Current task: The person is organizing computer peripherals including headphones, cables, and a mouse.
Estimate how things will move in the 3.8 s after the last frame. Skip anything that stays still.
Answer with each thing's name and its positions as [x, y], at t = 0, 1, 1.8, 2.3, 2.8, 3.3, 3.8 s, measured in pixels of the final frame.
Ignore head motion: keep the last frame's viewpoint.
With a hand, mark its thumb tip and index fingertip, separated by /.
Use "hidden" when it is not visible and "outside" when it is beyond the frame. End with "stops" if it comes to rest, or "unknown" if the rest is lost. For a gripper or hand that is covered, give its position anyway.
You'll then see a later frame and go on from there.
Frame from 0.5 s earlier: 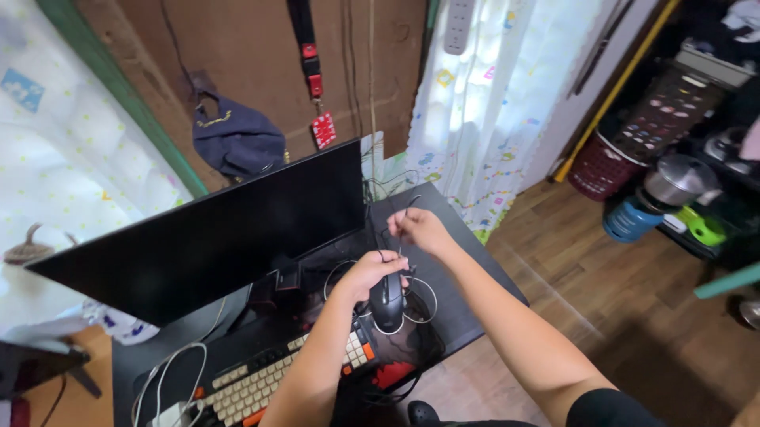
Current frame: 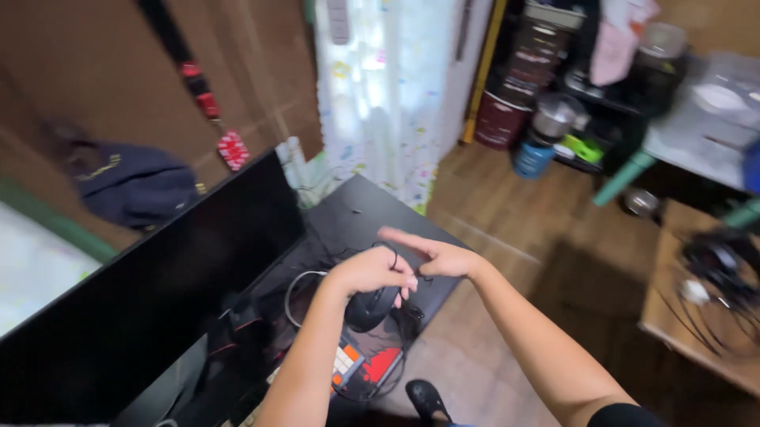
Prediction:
black wired computer mouse: [369, 304] [670, 395] outside outside outside outside outside
left hand: [411, 282]/[410, 290] [707, 350]/[708, 359] outside outside outside outside [728, 356]/[707, 335]
right hand: [415, 271]/[392, 232] outside outside outside outside outside outside

